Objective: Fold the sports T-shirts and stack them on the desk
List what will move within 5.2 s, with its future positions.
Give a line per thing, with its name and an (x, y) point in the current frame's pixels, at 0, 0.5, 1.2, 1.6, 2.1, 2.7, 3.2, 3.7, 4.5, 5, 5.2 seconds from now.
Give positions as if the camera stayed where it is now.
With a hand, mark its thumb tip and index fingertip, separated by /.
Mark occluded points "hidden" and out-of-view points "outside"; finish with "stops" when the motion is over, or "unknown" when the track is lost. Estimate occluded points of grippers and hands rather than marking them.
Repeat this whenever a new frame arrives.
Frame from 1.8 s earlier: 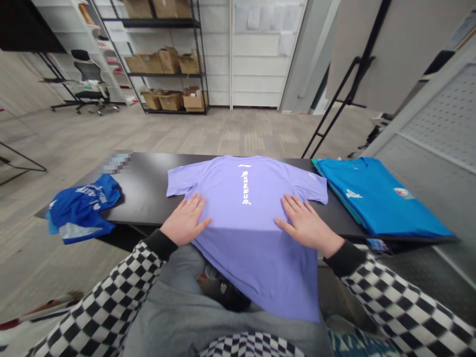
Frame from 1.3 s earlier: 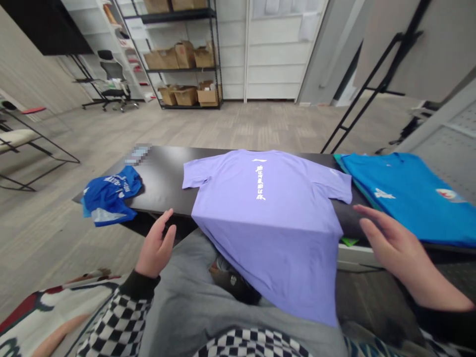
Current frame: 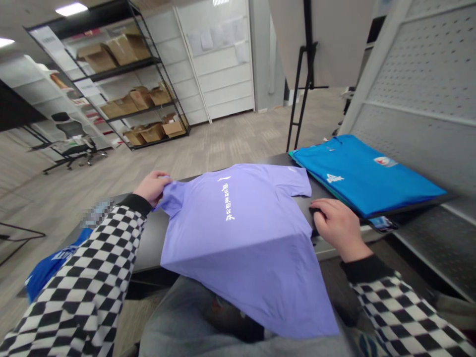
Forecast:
lavender sports T-shirt: (239, 233) (259, 232) (256, 235) (259, 235) (255, 236) (251, 233) (252, 230) (255, 231) (258, 228) stops
left hand: (174, 181)/(171, 178) (259, 169)/(251, 169) (205, 180)/(207, 176) (203, 173)/(204, 174) (199, 183)/(200, 180) (202, 273)/(196, 262) (202, 285)/(203, 285) (231, 302)/(238, 300) (221, 276)/(224, 263) (231, 293)/(236, 285) (228, 292)/(233, 287)
right hand: (318, 212)/(310, 209) (318, 212)/(308, 211) (291, 202)/(281, 196) (255, 217)/(249, 204) (255, 216)/(250, 203) (253, 214)/(248, 202) (214, 270)/(214, 259) (207, 266)/(209, 260) (223, 278)/(226, 275) (231, 303)/(235, 298) (235, 313)/(237, 305)

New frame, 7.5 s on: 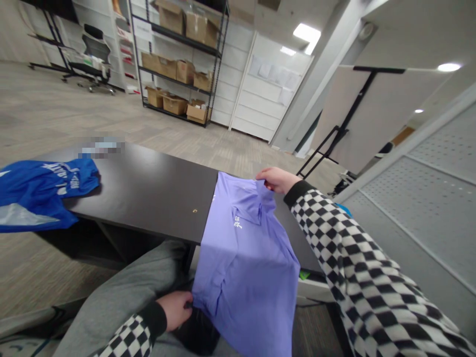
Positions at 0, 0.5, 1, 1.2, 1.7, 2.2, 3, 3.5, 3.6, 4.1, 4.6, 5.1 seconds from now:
lavender sports T-shirt: (247, 253) (242, 253) (240, 254) (240, 256) (241, 248) (246, 252) (245, 262) (238, 252) (238, 252) (241, 253) (234, 241) (234, 245)
left hand: (188, 311)/(192, 306) (190, 310)/(193, 307) (192, 312)/(195, 309) (192, 319)/(190, 323) (251, 299)/(257, 303) (249, 221)/(252, 217) (248, 211)/(253, 205) (231, 275)/(231, 271) (241, 291)/(237, 282) (255, 264)/(253, 262) (259, 266)/(256, 264) (256, 286)/(249, 302)
right hand: (253, 180)/(257, 179) (234, 176)/(234, 179) (236, 223)/(229, 226) (246, 216)/(240, 215) (286, 253)/(298, 272) (281, 325)/(282, 323) outside outside outside (260, 299)/(251, 289) (240, 195)/(235, 191) (236, 194)/(235, 192)

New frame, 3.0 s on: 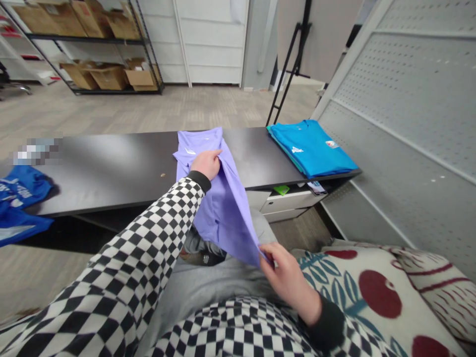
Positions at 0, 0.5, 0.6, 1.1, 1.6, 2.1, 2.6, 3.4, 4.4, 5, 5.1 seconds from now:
lavender sports T-shirt: (219, 196) (212, 192) (211, 192) (210, 190) (211, 187) (213, 190) (214, 188) (217, 192) (213, 183) (208, 185) (207, 185)
left hand: (216, 158)/(221, 151) (212, 210)/(213, 209) (224, 218)/(223, 215) (227, 194)/(229, 195) (232, 195)/(234, 197) (234, 210)/(237, 224) (244, 229)/(242, 235) unknown
right hand: (261, 256)/(256, 253) (240, 263)/(228, 261) (237, 267)/(225, 266) (233, 215)/(227, 212) (207, 146)/(202, 145) (204, 147)/(204, 146) (202, 141)/(203, 141) (202, 142)/(204, 140) (199, 130)/(202, 130) (229, 223)/(231, 212) (223, 222)/(224, 214)

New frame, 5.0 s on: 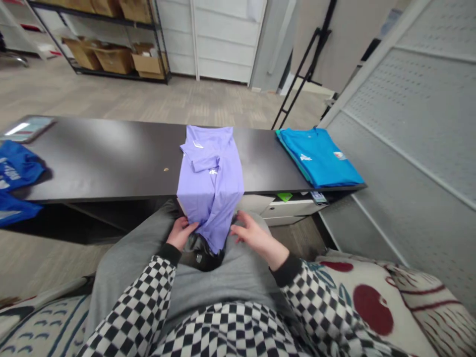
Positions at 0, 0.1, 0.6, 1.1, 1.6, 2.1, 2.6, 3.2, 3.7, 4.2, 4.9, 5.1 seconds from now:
lavender sports T-shirt: (211, 183) (210, 184) (215, 200) (218, 213) (219, 208) (218, 209) (219, 207) (219, 208) (218, 205) (222, 205) stops
right hand: (231, 226)/(233, 214) (224, 224)/(225, 216) (244, 228)/(244, 234) (254, 242)/(252, 245) (249, 261)/(254, 252) (255, 273)/(257, 255) (255, 267)/(255, 254) (255, 273)/(254, 252) (260, 279)/(257, 255) (263, 292)/(251, 284) (266, 287)/(255, 283) (269, 283)/(257, 281)

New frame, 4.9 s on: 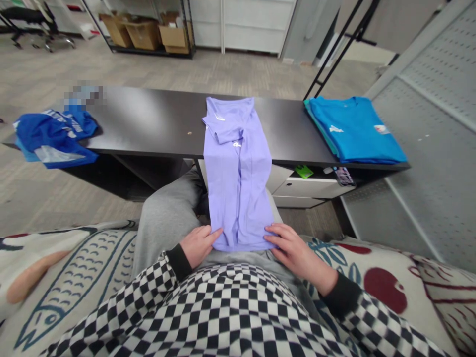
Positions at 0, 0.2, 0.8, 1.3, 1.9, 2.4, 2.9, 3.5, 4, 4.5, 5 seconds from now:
lavender sports T-shirt: (238, 174) (238, 173) (238, 145) (237, 138) (237, 135) (235, 128) (235, 132) (237, 174) (238, 149) (236, 134) (238, 126)
left hand: (208, 241)/(222, 231) (211, 240)/(222, 231) (210, 159)/(213, 161) (208, 92)/(205, 93) (211, 98)/(208, 81) (216, 167)/(223, 153) (204, 159)/(218, 158) (210, 132)/(213, 137) (218, 114)/(217, 117) (219, 93)/(216, 89) (235, 121)/(231, 108)
right hand: (273, 245)/(263, 240) (276, 243)/(265, 239) (291, 144)/(285, 156) (254, 99)/(259, 96) (254, 98)/(255, 86) (256, 168)/(246, 142) (279, 165)/(266, 161) (275, 139)/(272, 147) (260, 118)/(265, 122) (262, 99)/(265, 99) (238, 120)/(242, 108)

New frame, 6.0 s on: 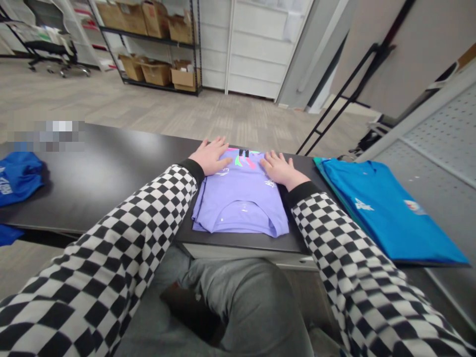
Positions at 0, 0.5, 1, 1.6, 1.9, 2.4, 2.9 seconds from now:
lavender sports T-shirt: (241, 191) (241, 191) (222, 182) (209, 182) (214, 172) (219, 169) (208, 168)
left hand: (232, 160)/(229, 146) (236, 173)/(233, 152) (213, 173)/(205, 156) (206, 181)/(212, 163) (218, 169)/(213, 154) (213, 151)/(202, 139) (202, 184)/(192, 166)
right hand: (261, 159)/(264, 152) (254, 171)/(257, 157) (270, 158)/(272, 147) (268, 159)/(268, 152) (266, 159)/(267, 152) (277, 158)/(276, 153) (254, 170)/(249, 157)

